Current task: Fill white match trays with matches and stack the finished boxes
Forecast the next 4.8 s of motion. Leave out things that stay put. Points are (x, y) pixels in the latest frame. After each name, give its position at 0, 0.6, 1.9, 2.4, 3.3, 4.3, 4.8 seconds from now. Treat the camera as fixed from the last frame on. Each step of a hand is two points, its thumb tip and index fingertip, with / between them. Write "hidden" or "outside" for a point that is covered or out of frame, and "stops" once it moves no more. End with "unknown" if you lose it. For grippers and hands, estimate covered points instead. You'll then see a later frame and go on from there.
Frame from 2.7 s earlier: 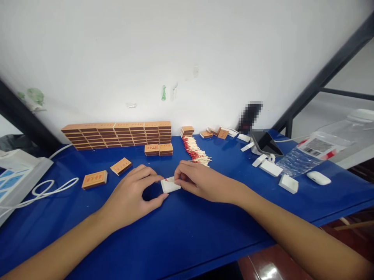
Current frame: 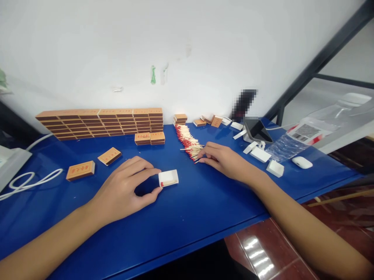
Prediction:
small bunch of matches: (197, 157) (196, 157) (196, 156) (195, 156) (168, 179) stops
left hand: (159, 185)/(163, 174) (158, 184)/(163, 174) (159, 184)/(163, 175) (158, 184)/(162, 175) (159, 185)/(161, 177) (160, 187)/(159, 181) (161, 187)/(159, 180)
right hand: (200, 159)/(199, 160) (200, 158)/(199, 159) (196, 157)/(198, 158) (195, 159)/(197, 160) (176, 176)/(173, 174) (159, 174)/(162, 175) (166, 165)/(166, 169)

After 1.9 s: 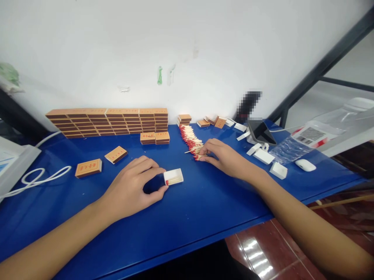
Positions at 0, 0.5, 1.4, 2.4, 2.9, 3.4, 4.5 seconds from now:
small bunch of matches: (200, 156) (199, 155) (174, 178) (172, 180) (173, 179) (173, 179) hidden
red-tipped match: hidden hidden (208, 197) (208, 197) (208, 197) (208, 197) (176, 180)
right hand: (201, 157)/(202, 158) (200, 159)/(201, 160) (181, 175)/(178, 173) (165, 173)/(168, 173) (172, 164)/(172, 168) (196, 181)/(193, 179) (185, 179)/(188, 181)

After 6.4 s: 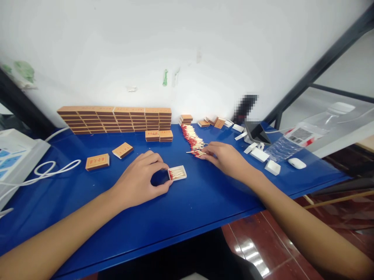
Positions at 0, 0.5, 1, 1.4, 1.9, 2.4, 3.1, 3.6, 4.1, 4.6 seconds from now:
small bunch of matches: (200, 152) (201, 148) (176, 168) (178, 171) (177, 172) (177, 172) (177, 171) (176, 172) hidden hidden
right hand: (202, 155)/(203, 158) (205, 151)/(207, 155) (179, 170)/(178, 171) (186, 174)/(184, 168) (183, 172)/(182, 169) (183, 172)/(183, 173) (187, 169)/(183, 172) (186, 167)/(185, 169) (186, 169)/(184, 172) (182, 178)/(167, 183)

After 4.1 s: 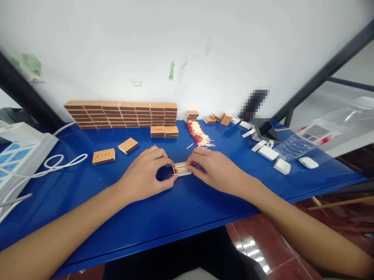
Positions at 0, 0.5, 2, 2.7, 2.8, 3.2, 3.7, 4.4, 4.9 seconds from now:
small bunch of matches: hidden hidden (206, 154) (207, 157) (207, 156) (198, 154) (182, 167) stops
right hand: (191, 166)/(190, 168) (188, 174)/(172, 179) (210, 157)/(213, 155) (212, 156)/(215, 159) (215, 155)/(216, 158) (206, 154)/(208, 158) (188, 167)/(192, 169) (191, 165)/(187, 170) (191, 166)/(188, 170)

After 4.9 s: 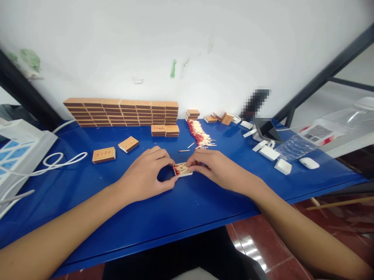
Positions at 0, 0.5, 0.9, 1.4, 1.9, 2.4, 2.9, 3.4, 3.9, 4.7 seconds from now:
right hand: (193, 165)/(189, 170) (197, 163)/(191, 167) (191, 164)/(185, 169) (187, 165)/(183, 165) (179, 168)/(183, 171) (196, 170)/(194, 168) (191, 168)/(190, 171) (188, 169)/(186, 170) (183, 168)/(188, 170) (209, 153)/(208, 155)

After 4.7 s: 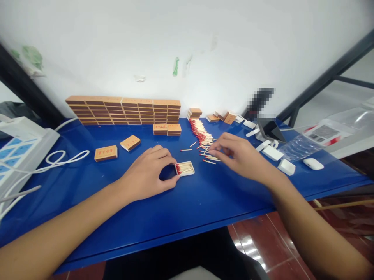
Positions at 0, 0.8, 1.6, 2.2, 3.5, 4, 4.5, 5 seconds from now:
small bunch of matches: (207, 151) (197, 160) (196, 160) (182, 167) (185, 167) hidden hidden hidden
right hand: (210, 152)/(210, 154) (198, 161)/(201, 163) (198, 160)/(199, 163) (188, 168)/(178, 170) (192, 167)/(192, 169) (182, 169)/(184, 170) (186, 163)/(186, 164) (185, 164)/(186, 165)

